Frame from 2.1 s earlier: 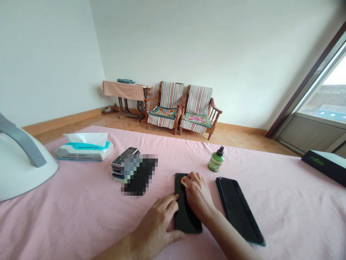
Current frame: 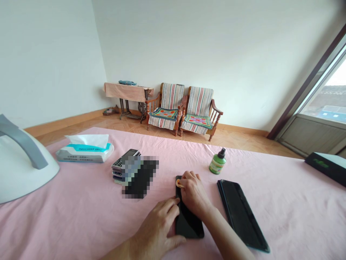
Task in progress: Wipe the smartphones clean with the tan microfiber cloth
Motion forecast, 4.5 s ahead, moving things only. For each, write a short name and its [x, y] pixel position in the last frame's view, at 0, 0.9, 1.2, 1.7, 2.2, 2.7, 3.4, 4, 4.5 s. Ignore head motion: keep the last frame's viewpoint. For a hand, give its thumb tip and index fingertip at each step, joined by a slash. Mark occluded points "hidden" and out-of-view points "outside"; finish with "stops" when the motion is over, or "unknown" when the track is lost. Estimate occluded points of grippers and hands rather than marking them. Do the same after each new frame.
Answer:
tan microfiber cloth: [179, 183] [184, 186] [186, 190] [189, 182] [180, 192] [190, 185] [196, 224] [188, 207] [181, 191]
left hand: [181, 244]/[185, 212] [181, 242]/[179, 215] [181, 237]/[183, 207] [180, 238]/[182, 206] [180, 239]/[182, 206] [180, 238]/[183, 206] [180, 234]/[184, 208] [181, 235]/[183, 206] [182, 237]/[184, 206]
right hand: [184, 186]/[179, 190] [188, 190]/[182, 192] [192, 194]/[183, 193] [192, 188]/[185, 187] [186, 195]/[179, 196] [195, 188]/[190, 190] [203, 227]/[189, 224] [193, 212]/[184, 214] [187, 195]/[179, 199]

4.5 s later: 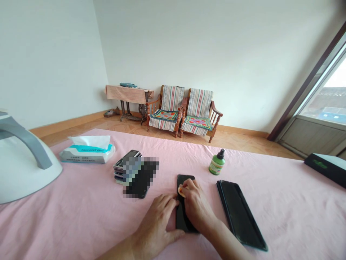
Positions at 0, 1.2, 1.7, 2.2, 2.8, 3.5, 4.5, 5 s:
tan microfiber cloth: [181, 191] [179, 191] [180, 193] [181, 190] [181, 203] [186, 228] [192, 236] [194, 219]
left hand: [182, 235]/[184, 205] [179, 231]/[178, 195] [178, 233]/[177, 197] [180, 233]/[182, 205] [179, 228]/[181, 200] [180, 231]/[184, 201] [182, 235]/[185, 201] [183, 237]/[190, 231]
right hand: [187, 194]/[179, 198] [187, 197]/[175, 196] [187, 196]/[176, 196] [187, 193]/[178, 194] [189, 208]/[178, 209] [189, 227]/[180, 229] [195, 233]/[192, 246] [202, 224]/[189, 223]

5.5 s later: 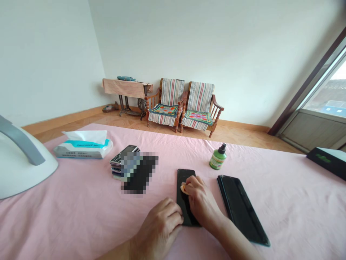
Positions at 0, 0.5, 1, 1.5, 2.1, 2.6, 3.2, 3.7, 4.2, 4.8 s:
tan microfiber cloth: [184, 188] [182, 198] [181, 192] [189, 204] [191, 202] [191, 201] [191, 202] [191, 201] [191, 202] [184, 198]
left hand: [181, 225]/[186, 230] [180, 225]/[186, 230] [179, 224]/[186, 230] [178, 220]/[188, 209] [179, 204]/[187, 194] [179, 201]/[186, 192] [180, 201]/[185, 192] [179, 200]/[185, 190] [181, 206]/[183, 188] [182, 209]/[182, 189]
right hand: [190, 189]/[184, 197] [185, 197]/[181, 203] [185, 193]/[182, 200] [194, 207]/[185, 209] [201, 208]/[187, 205] [201, 209]/[187, 205] [202, 210]/[188, 205] [203, 211]/[187, 206] [201, 210]/[187, 205] [184, 202]/[180, 202]

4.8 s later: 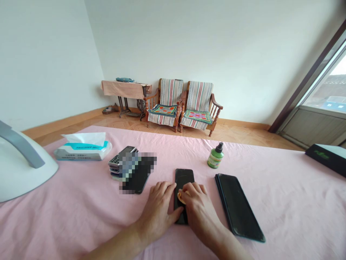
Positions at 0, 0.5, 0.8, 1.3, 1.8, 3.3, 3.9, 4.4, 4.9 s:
tan microfiber cloth: [181, 196] [178, 194] [182, 200] [185, 197] [185, 197] [182, 177] [181, 181] [183, 175] [180, 172]
left hand: [179, 208]/[179, 188] [179, 208]/[180, 189] [178, 207]/[179, 188] [178, 207]/[181, 195] [178, 207]/[181, 196] [179, 213]/[177, 188] [179, 213]/[177, 188] [182, 228]/[177, 189] [182, 227]/[178, 189]
right hand: [181, 200]/[177, 201] [182, 199]/[175, 198] [192, 210]/[179, 204] [190, 203]/[183, 205] [192, 203]/[183, 204] [186, 180]/[181, 185] [185, 185]/[177, 181] [186, 178]/[181, 183] [183, 173]/[177, 179]

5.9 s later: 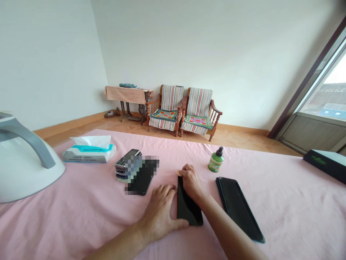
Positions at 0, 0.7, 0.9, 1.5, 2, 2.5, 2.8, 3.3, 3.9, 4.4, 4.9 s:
tan microfiber cloth: [181, 173] [185, 220] [191, 193] [193, 182] [198, 222] [183, 225] [200, 216] [195, 211] [205, 174] [196, 185] [198, 178]
left hand: [186, 227]/[181, 192] [184, 227]/[184, 192] [185, 230]/[184, 191] [185, 229]/[184, 192] [186, 229]/[185, 192] [182, 229]/[184, 192] [185, 228]/[185, 193] [185, 224]/[188, 199] [176, 217]/[187, 211] [176, 218]/[187, 203] [176, 217]/[187, 206]
right hand: [184, 174]/[178, 180] [195, 226]/[184, 234] [198, 199]/[189, 204] [200, 186]/[192, 189] [205, 225]/[196, 233] [186, 225]/[184, 240] [209, 226]/[204, 233] [192, 214]/[188, 220] [205, 176]/[202, 181] [200, 190]/[194, 193] [201, 184]/[195, 189]

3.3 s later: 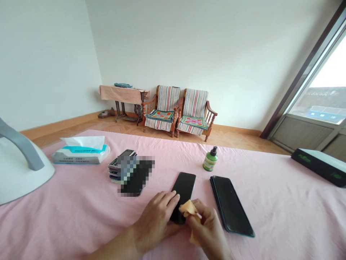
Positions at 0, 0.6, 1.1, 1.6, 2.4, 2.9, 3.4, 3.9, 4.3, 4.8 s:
tan microfiber cloth: [189, 210] [199, 173] [190, 184] [192, 177] [184, 193] [190, 177] [192, 175] [164, 218] [167, 209] [187, 187]
left hand: [179, 223]/[183, 198] [170, 216]/[182, 210] [170, 217]/[182, 202] [170, 216]/[181, 205] [170, 216]/[182, 204] [171, 215]/[183, 203] [172, 215]/[183, 205] [176, 215]/[175, 223] [174, 211]/[175, 218] [168, 207]/[174, 212]
right hand: [186, 213]/[182, 218] [199, 175]/[197, 180] [194, 189]/[188, 192] [195, 183]/[189, 188] [190, 194]/[180, 190] [194, 183]/[184, 183] [197, 178]/[188, 179] [171, 218]/[162, 206] [175, 213]/[165, 201] [193, 191]/[182, 186]

